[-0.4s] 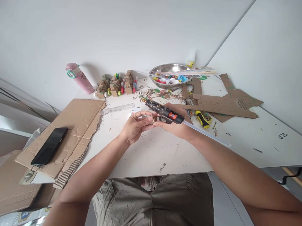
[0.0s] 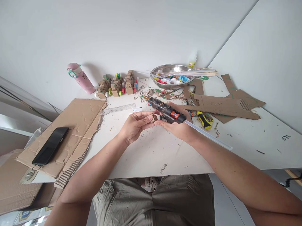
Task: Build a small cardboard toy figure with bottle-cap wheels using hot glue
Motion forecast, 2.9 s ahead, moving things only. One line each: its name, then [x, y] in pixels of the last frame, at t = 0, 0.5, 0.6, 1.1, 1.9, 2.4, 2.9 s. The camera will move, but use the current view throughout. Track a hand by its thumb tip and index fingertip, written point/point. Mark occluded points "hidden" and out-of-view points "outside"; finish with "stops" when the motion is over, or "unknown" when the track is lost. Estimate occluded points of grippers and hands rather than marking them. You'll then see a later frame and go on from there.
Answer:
black hot glue gun: [166, 110] [168, 109] [168, 110] [166, 112] [165, 113] [165, 114] [173, 110]
small folded cardboard piece: [156, 117] [142, 107] [142, 107] [142, 107] [140, 106] [138, 105] [155, 117]
left hand: [158, 116]/[151, 114] [145, 105]/[139, 104] [144, 104]/[138, 104] [144, 104]/[139, 103] [143, 103]/[138, 102] [140, 102]/[135, 101] [157, 114]/[146, 115]
right hand: [150, 121]/[158, 115] [161, 116]/[160, 123] [159, 117]/[160, 122] [157, 117]/[159, 120] [155, 119]/[161, 120] [152, 121]/[165, 122] [153, 119]/[156, 114]

